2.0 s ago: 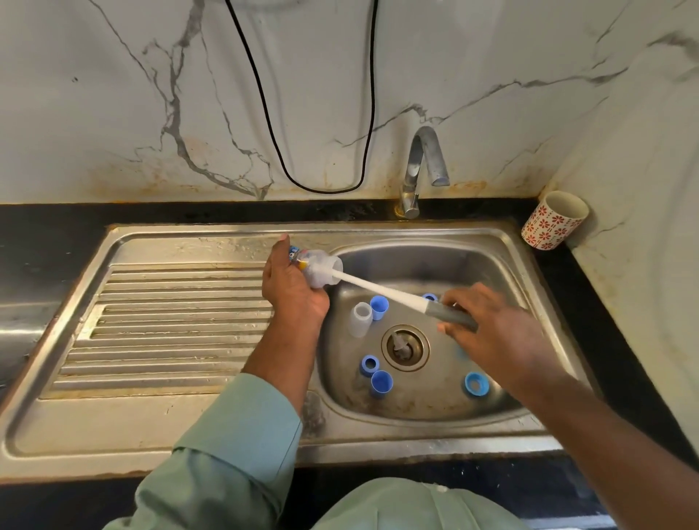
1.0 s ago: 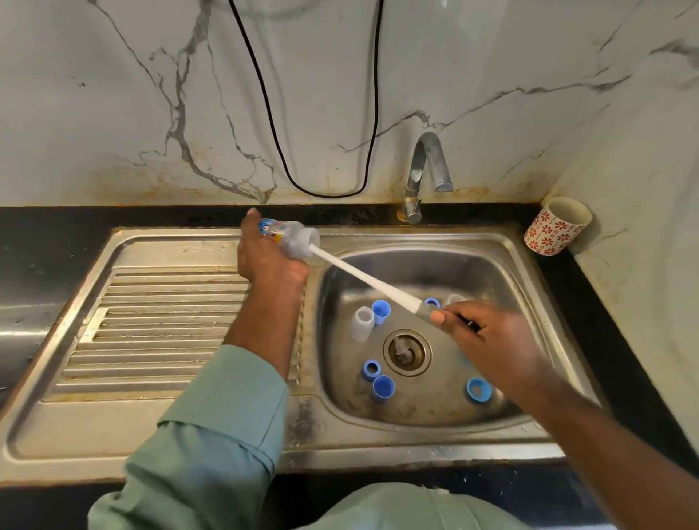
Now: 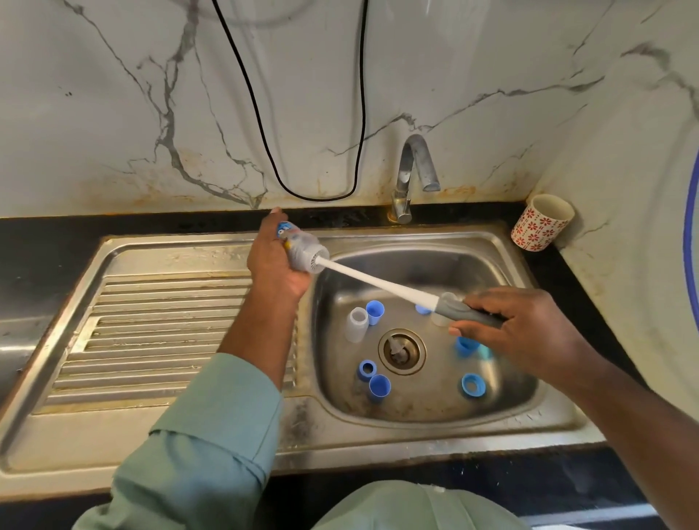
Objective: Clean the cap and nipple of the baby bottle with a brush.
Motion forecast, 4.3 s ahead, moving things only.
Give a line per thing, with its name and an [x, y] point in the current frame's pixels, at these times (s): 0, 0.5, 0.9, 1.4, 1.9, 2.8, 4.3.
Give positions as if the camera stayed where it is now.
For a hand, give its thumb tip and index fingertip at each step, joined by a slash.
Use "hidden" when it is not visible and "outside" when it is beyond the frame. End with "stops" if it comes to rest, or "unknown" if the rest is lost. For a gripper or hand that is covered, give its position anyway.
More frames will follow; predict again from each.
white and grey bottle brush: [399, 290] [400, 293] [402, 303] [394, 295] [394, 292] [387, 294] [404, 307]
clear baby bottle with blue cartoon print: [301, 247] [313, 250] [286, 242] [289, 248] [289, 255] [283, 250] [296, 255]
left hand: [296, 211]/[296, 227] [296, 206]/[297, 217] [263, 200]/[265, 214] [276, 218]/[282, 229] [269, 228]/[277, 239] [258, 224]/[264, 236] [280, 224]/[275, 230]
right hand: [447, 327]/[446, 310] [447, 328]/[449, 316] [450, 316]/[461, 346] [440, 325]/[453, 322] [433, 309]/[439, 316] [422, 304]/[431, 324] [445, 324]/[453, 344]

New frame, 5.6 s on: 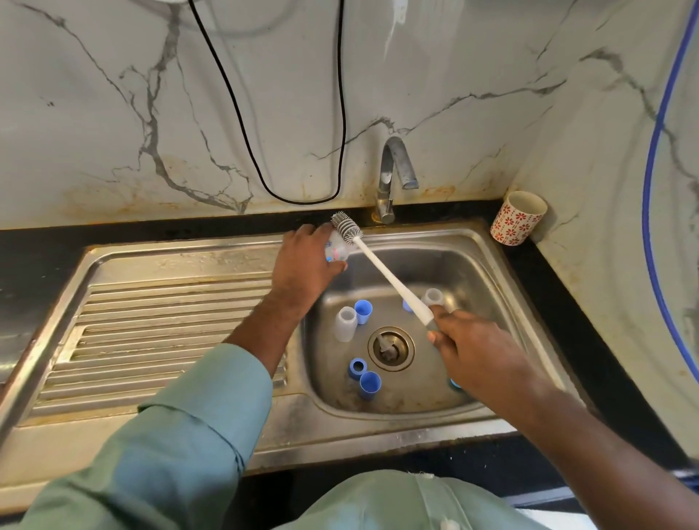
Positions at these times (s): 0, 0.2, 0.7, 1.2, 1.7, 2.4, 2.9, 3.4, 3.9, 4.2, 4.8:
white and grey bottle brush: [402, 290] [403, 294] [416, 302] [455, 315] [447, 322] [472, 315] [459, 300] [450, 293] [434, 293] [439, 288] [429, 286]
clear baby bottle with blue cartoon print: [336, 248] [326, 247] [339, 253] [357, 268] [387, 287] [377, 278] [384, 274] [373, 273] [367, 272] stops
left hand: [342, 262]/[326, 225] [339, 260]/[320, 226] [360, 258]/[332, 243] [375, 271]/[342, 250] [393, 295]/[370, 259] [392, 268]/[373, 271] [399, 276]/[371, 263] [377, 287]/[365, 255] [358, 282]/[357, 250] [354, 284]/[358, 252] [349, 290]/[354, 258]
right hand: [428, 323]/[421, 305] [430, 321]/[425, 320] [441, 326]/[434, 327] [479, 333]/[471, 345] [459, 337]/[449, 351] [485, 330]/[485, 343] [485, 325]/[470, 313] [471, 308]/[456, 294] [454, 310]/[450, 313] [453, 301]/[452, 306] [450, 304]/[440, 303]

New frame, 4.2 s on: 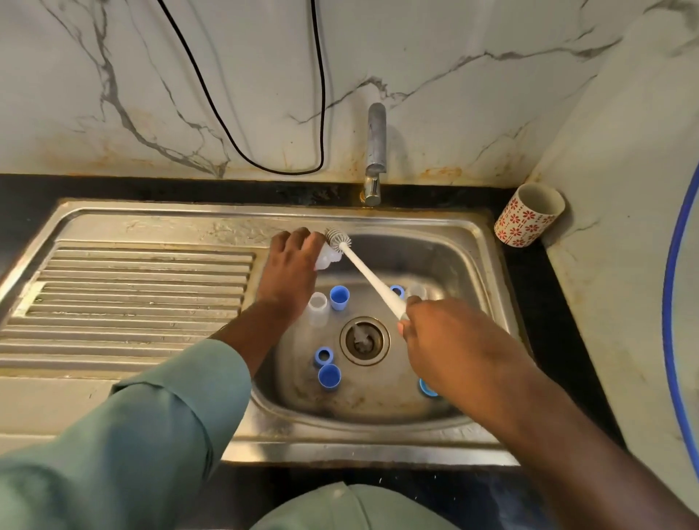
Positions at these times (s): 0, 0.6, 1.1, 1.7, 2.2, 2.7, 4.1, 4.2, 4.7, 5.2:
white and grey bottle brush: [390, 297] [377, 294] [367, 296] [370, 292] [394, 313] [401, 294] [394, 298] [389, 302] [393, 308] [351, 291]
clear baby bottle with blue cartoon print: [327, 256] [329, 259] [307, 250] [314, 253] [306, 250] [329, 254] [309, 236] [310, 243] [309, 251] [291, 226]
left hand: [313, 273]/[321, 238] [306, 280]/[314, 245] [307, 261]/[300, 231] [320, 268]/[304, 229] [309, 232]/[305, 229] [336, 240]/[337, 229] [323, 235]/[304, 217] [319, 231]/[304, 224] [297, 230]/[321, 243] [294, 207]/[295, 218]
right hand: [402, 316]/[402, 319] [396, 319]/[388, 314] [387, 317]/[379, 308] [384, 312]/[382, 292] [413, 319]/[390, 303] [419, 292]/[396, 289] [406, 311]/[395, 279] [405, 313]/[391, 279] [407, 317]/[390, 286] [357, 311]/[341, 271]

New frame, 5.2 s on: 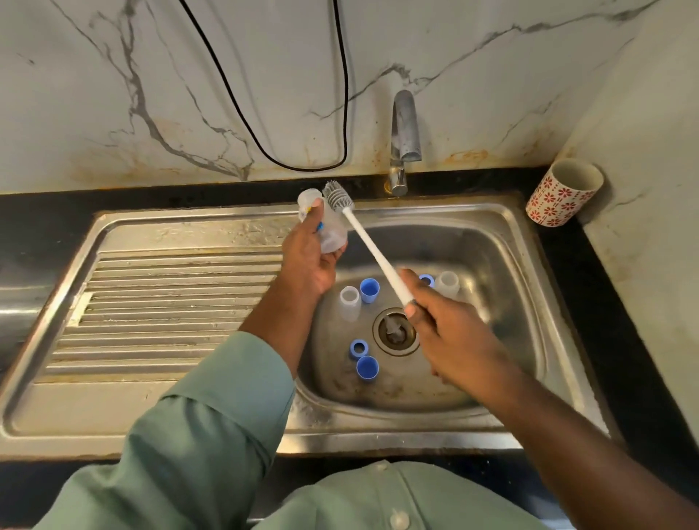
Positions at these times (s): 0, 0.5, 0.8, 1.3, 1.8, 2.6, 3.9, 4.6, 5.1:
white and grey bottle brush: [396, 282] [378, 273] [380, 273] [395, 270] [393, 291] [418, 302] [403, 312] [411, 287] [421, 277]
clear baby bottle with blue cartoon print: [324, 222] [317, 215] [318, 213] [344, 222] [315, 224] [335, 219] [315, 236] [344, 233] [333, 223]
left hand: [328, 203]/[326, 213] [311, 199]/[313, 206] [314, 197]/[315, 204] [344, 207]/[341, 216] [315, 204]/[309, 222] [342, 197]/[329, 213] [324, 215]/[313, 231] [343, 212]/[342, 230] [317, 202]/[331, 221]
right hand: [404, 301]/[385, 262] [393, 300]/[377, 262] [397, 298]/[378, 262] [407, 298]/[389, 263] [405, 318]/[390, 279] [427, 320]/[425, 283] [419, 329]/[405, 300] [414, 333]/[413, 273] [435, 308]/[421, 271]

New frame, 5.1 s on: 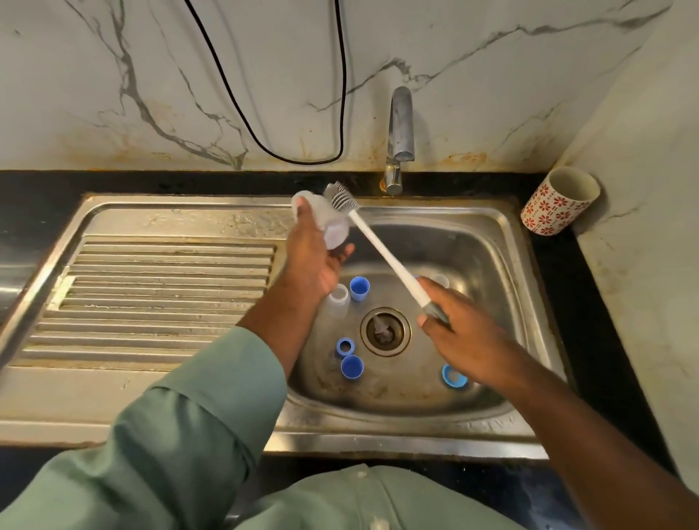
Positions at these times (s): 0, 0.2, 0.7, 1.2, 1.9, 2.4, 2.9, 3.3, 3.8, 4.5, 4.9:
white and grey bottle brush: [407, 280] [408, 282] [395, 288] [393, 293] [400, 275] [404, 268] [427, 295] [423, 307] [409, 294] [401, 303] [401, 290]
clear baby bottle with blue cartoon print: [323, 220] [339, 226] [314, 219] [303, 206] [329, 211] [339, 212] [358, 236] [332, 237] [335, 227] [327, 226] [332, 221]
left hand: [307, 197]/[321, 217] [330, 197]/[334, 220] [320, 211]/[316, 213] [303, 179]/[302, 197] [321, 196]/[320, 206] [345, 206]/[338, 206] [365, 229]/[357, 226] [337, 217]/[342, 223] [336, 210]/[332, 213] [330, 207]/[329, 215] [330, 197]/[332, 212]
right hand: [420, 313]/[407, 274] [413, 305]/[407, 264] [405, 317]/[393, 276] [401, 314]/[396, 273] [406, 304]/[402, 257] [411, 302]/[405, 257] [431, 327]/[428, 279] [430, 337]/[420, 290] [417, 333]/[413, 284] [409, 337]/[407, 295] [407, 319]/[407, 282]

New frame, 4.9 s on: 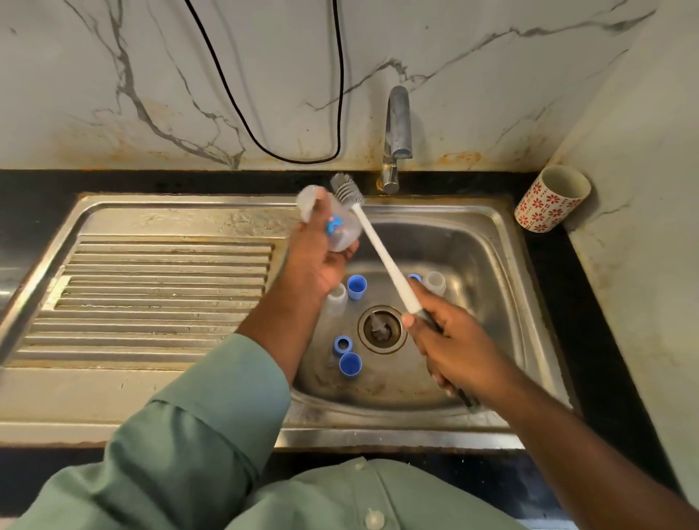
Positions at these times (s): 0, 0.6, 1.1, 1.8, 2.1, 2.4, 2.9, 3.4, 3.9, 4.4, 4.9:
white and grey bottle brush: [401, 284] [401, 284] [409, 292] [418, 307] [421, 309] [437, 314] [453, 301] [441, 290] [442, 298] [451, 314] [404, 295]
clear baby bottle with blue cartoon print: [331, 219] [319, 208] [319, 220] [328, 234] [337, 231] [351, 240] [365, 291] [378, 333] [388, 368] stops
blue bottle collar ring: [343, 345] [343, 345] [343, 345] [343, 345] [343, 345] [343, 345] [343, 345] [343, 345] [350, 342] [321, 288] [277, 279]
clear bottle nipple: hidden hidden hidden hidden hidden hidden [333, 355] [333, 355] [326, 338] [316, 315] hidden
left hand: [329, 194]/[330, 210] [329, 193]/[318, 205] [327, 204]/[321, 215] [332, 220]/[326, 227] [341, 220]/[337, 226] [351, 226]/[345, 231] [393, 366]/[414, 346] [418, 363]/[407, 332] [351, 342]/[345, 339] [315, 278]/[329, 288] [265, 265]/[283, 276]
right hand: [406, 313]/[406, 276] [403, 308]/[405, 270] [411, 316]/[414, 271] [422, 336]/[421, 294] [426, 345]/[423, 303] [437, 341]/[440, 299] [455, 327]/[457, 292] [443, 315]/[446, 284] [447, 323]/[445, 292] [487, 346]/[477, 320] [458, 314]/[442, 288]

